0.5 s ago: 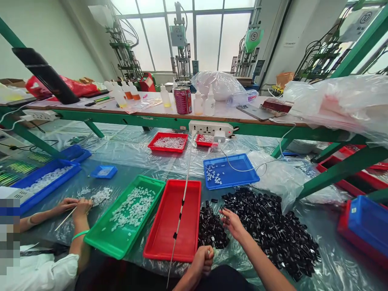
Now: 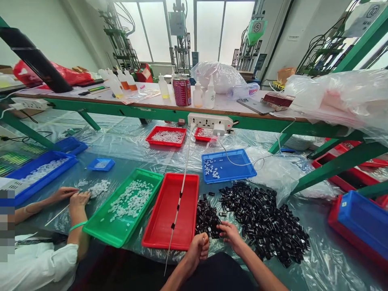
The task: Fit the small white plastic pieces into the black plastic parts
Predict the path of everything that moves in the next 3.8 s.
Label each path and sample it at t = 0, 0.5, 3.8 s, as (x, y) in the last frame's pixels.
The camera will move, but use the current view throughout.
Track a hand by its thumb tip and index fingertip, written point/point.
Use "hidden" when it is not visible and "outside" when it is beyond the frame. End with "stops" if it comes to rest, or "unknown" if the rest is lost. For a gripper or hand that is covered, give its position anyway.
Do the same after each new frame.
right hand: (218, 224)/(221, 222) (216, 230)/(218, 229) (215, 241)/(214, 241)

